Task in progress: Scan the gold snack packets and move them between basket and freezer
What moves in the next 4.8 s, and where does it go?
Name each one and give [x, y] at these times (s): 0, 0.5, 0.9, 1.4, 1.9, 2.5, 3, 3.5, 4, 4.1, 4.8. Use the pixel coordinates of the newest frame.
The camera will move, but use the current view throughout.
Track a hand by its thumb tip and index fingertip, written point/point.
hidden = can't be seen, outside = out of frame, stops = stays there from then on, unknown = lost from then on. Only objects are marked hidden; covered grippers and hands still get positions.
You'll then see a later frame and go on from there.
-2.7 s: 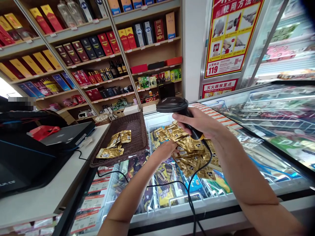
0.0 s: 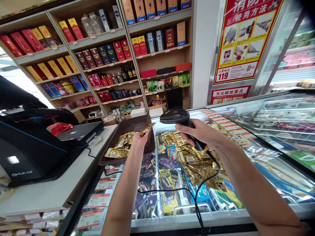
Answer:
black barcode scanner: [180, 120] [179, 122] [196, 113] [198, 109] [194, 111] [192, 113] [188, 116] [183, 120] [182, 120] [183, 120] [165, 129]
gold snack packet: [147, 128] [136, 130] [127, 131] [127, 131] [127, 131] [127, 131] [127, 131] [127, 131] [127, 131] [127, 131] hidden
gold snack packet: hidden hidden hidden hidden [177, 141] [163, 122] [160, 122] [157, 122] [156, 123] [157, 123] [142, 125]
right hand: [175, 130]/[183, 134] [174, 131]/[183, 136] [189, 120]/[197, 124] [191, 117]/[197, 120] [188, 119]/[195, 121] [186, 121]/[193, 126] [183, 126]/[192, 130] [178, 129]/[187, 133] [178, 129]/[188, 134] [178, 129]/[187, 134] [162, 142]/[163, 138]

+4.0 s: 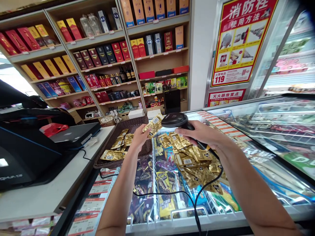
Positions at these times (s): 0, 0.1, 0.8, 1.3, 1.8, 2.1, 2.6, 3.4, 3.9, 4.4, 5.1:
black barcode scanner: [180, 123] [180, 123] [162, 131] [151, 137] [195, 107] [192, 107] [179, 114] [152, 140] [167, 151] [201, 149] [222, 154]
gold snack packet: [154, 125] [154, 125] [139, 127] [136, 132] [134, 138] [134, 138] [134, 138] hidden hidden hidden hidden
gold snack packet: hidden hidden hidden hidden hidden [182, 133] [161, 131] [138, 131] [129, 139] stops
left hand: [153, 128]/[151, 130] [153, 128]/[151, 130] [140, 130]/[138, 129] unknown
right hand: [175, 132]/[185, 136] [175, 132]/[184, 136] [159, 145]/[161, 140] [152, 147]/[151, 144] [193, 114]/[198, 119] [190, 116]/[194, 119] [176, 121]/[181, 126] [148, 148]/[158, 151] [167, 158]/[173, 162] [200, 156]/[203, 161] [223, 162]/[222, 166]

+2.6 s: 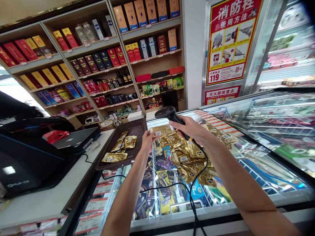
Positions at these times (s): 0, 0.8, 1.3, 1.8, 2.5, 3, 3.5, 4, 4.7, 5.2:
black barcode scanner: [171, 116] [148, 141] [162, 150] [193, 146] [212, 150] [196, 151] [178, 154] [166, 157] [164, 160] [169, 159]
gold snack packet: [158, 132] [137, 134] [128, 142] stops
gold snack packet: hidden hidden hidden hidden [174, 137] [168, 139] [154, 146] [145, 150] [145, 151] [148, 151]
left hand: [156, 130]/[154, 133] [132, 138]/[131, 138] [124, 138]/[125, 138] unknown
right hand: [168, 123]/[174, 126] [144, 148]/[154, 151] [162, 156]/[168, 160] [191, 153]/[195, 158] [212, 157]/[213, 161] [196, 159]/[199, 163] [178, 165]/[183, 168] [166, 169]/[171, 171] [164, 173]/[168, 173] [169, 172]/[174, 173]

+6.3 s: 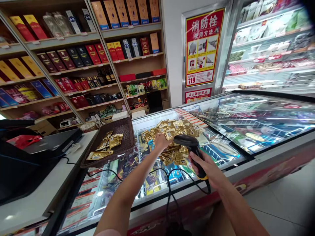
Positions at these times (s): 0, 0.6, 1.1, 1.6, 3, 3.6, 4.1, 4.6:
black barcode scanner: [191, 146] [185, 145] [167, 148] [156, 146] [191, 142] [193, 141] [171, 145] [166, 146]
gold snack packet: [166, 138] [160, 136] [149, 141] [144, 143] [117, 140] stops
left hand: [174, 139]/[167, 137] [161, 139]/[159, 141] [146, 144]/[144, 145] [141, 145]/[140, 145] [175, 132]/[173, 131] unknown
right hand: [190, 153]/[191, 157] [184, 153]/[186, 158] [166, 156]/[170, 159] [156, 152]/[160, 156] [191, 147]/[191, 153] [193, 145]/[193, 151] [172, 150]/[173, 156] [165, 151]/[168, 156]

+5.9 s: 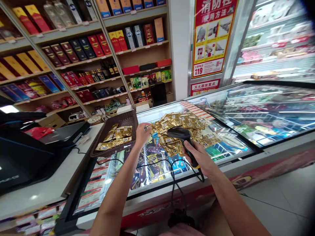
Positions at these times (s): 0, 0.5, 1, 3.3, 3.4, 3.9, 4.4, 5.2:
black barcode scanner: [184, 138] [229, 137] [224, 140] [176, 119] [184, 115] [181, 117] [172, 117] [156, 123]
gold snack packet: hidden hidden [199, 129] [126, 132] [122, 133] hidden hidden hidden
gold snack packet: hidden hidden hidden hidden hidden [165, 120] [155, 119] [138, 118]
left hand: [150, 127]/[151, 125] [211, 141]/[203, 137] [198, 134]/[194, 129] [132, 127]/[129, 125] [142, 125]/[141, 123] [165, 119]/[163, 118] unknown
right hand: [184, 142]/[185, 149] [228, 140]/[225, 146] [222, 144]/[222, 150] [176, 119]/[178, 124] [183, 115]/[184, 121] [179, 116]/[182, 122] [170, 117]/[172, 123] [156, 125]/[158, 129]

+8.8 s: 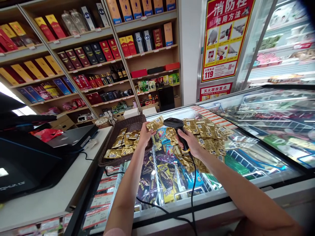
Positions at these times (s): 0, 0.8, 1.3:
black barcode scanner: [177, 127] [183, 123] [182, 123]
gold snack packet: [155, 124] [133, 133] [133, 133]
left hand: [153, 129]/[150, 123] [178, 141]/[176, 135] [173, 141]/[170, 137]
right hand: [178, 131]/[178, 136] [184, 125]/[183, 131] [183, 126]/[182, 132]

